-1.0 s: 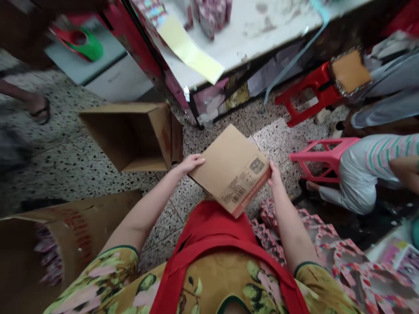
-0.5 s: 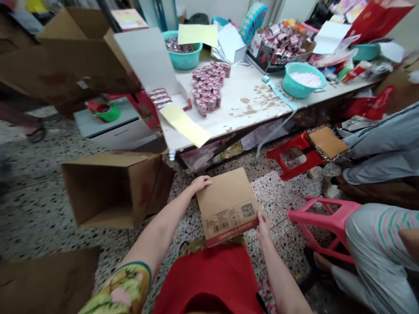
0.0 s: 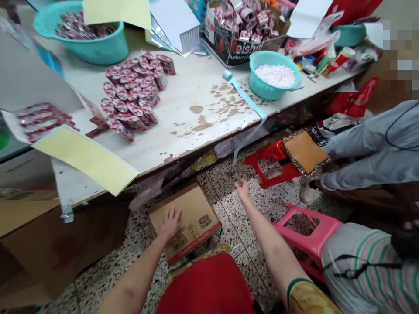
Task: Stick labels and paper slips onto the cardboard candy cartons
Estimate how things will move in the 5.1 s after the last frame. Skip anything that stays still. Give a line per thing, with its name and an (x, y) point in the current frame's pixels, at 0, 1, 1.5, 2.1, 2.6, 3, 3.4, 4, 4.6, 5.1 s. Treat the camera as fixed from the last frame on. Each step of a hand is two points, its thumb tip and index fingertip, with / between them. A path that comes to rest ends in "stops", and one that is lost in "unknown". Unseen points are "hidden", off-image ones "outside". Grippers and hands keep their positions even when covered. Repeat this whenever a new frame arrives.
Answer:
light blue label strip roll: (254, 105) (236, 88) (221, 90) (211, 116) (202, 123) (207, 126) (204, 121) (210, 117) (211, 143) (223, 135)
left hand: (178, 224)/(180, 210) (232, 82)/(229, 71) (203, 79)/(203, 71) (175, 92)/(175, 93) (173, 99)/(165, 102) (183, 96)/(178, 98) (204, 113)/(205, 117) (220, 173)/(222, 179) (257, 210)/(257, 206) (253, 192)/(252, 186)
right hand: (239, 175)/(243, 173) (238, 92)/(241, 89) (244, 95)/(242, 94) (243, 117)/(239, 124) (241, 130)/(238, 133) (241, 136)/(235, 139) (238, 129)/(234, 130) (229, 129)/(229, 128) (245, 177)/(239, 176) (263, 144)/(258, 145)

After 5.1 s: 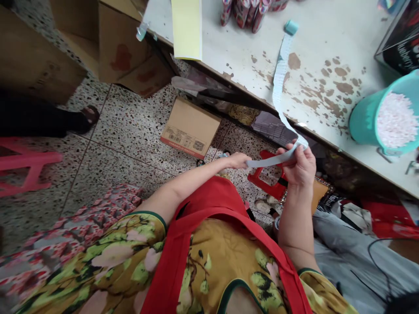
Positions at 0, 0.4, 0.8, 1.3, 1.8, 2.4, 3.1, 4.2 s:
light blue label strip roll: (282, 109) (287, 111) (279, 97) (280, 93) (287, 102) (281, 100) (279, 101) (262, 125)
right hand: (299, 144)/(294, 142) (313, 129)/(314, 126) (266, 129)/(264, 131) (257, 132)/(254, 135) (253, 129)/(257, 129) (231, 127)/(228, 126) (247, 127)/(253, 124) (179, 131)/(181, 137)

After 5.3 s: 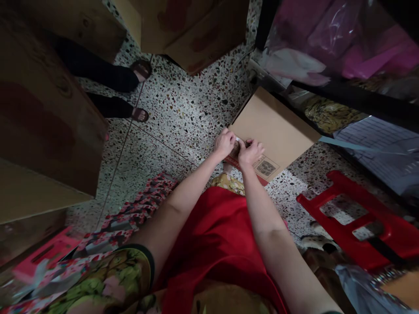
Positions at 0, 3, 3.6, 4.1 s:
light blue label strip roll: (367, 148) (367, 148) (367, 148) outside

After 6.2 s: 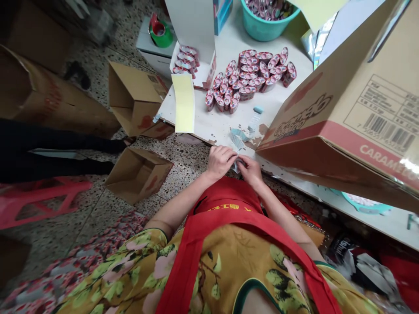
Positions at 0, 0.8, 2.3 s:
light blue label strip roll: (238, 140) (254, 139) (254, 139)
small white sticker label: hidden (256, 147) (404, 94)
left hand: (238, 156)/(236, 156) (249, 161)/(250, 149) (401, 82)/(380, 92)
right hand: (238, 162)/(233, 156) (275, 147)/(250, 145) (397, 134)/(400, 99)

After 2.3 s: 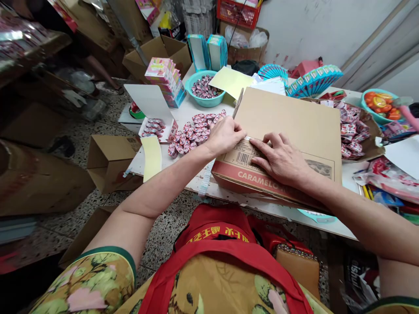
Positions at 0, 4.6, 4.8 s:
yellow-backed label sheet: (152, 158) (156, 158) (134, 177)
left hand: (244, 132)/(241, 137) (149, 174)/(147, 169) (138, 183)/(144, 179)

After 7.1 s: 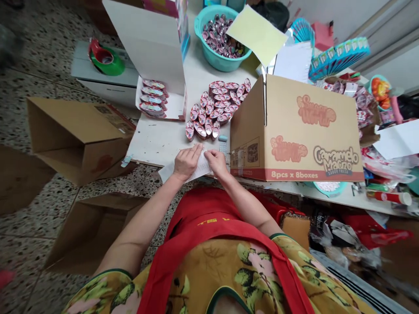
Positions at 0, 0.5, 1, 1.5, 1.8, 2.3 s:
yellow-backed label sheet: (185, 168) (188, 167) (181, 159) (171, 146) (175, 152) (198, 183)
white printed paper slip: hidden hidden hidden (167, 156) (169, 160) (263, 193)
left hand: (200, 153)/(204, 145) (199, 153)/(200, 145) (200, 148)/(202, 145) (160, 154)/(152, 150) (165, 159)/(152, 146) (250, 182)/(245, 154)
right hand: (205, 151)/(205, 155) (203, 152)/(202, 157) (205, 143)/(206, 150) (208, 142)/(206, 145) (204, 145)/(207, 142) (279, 204)/(283, 170)

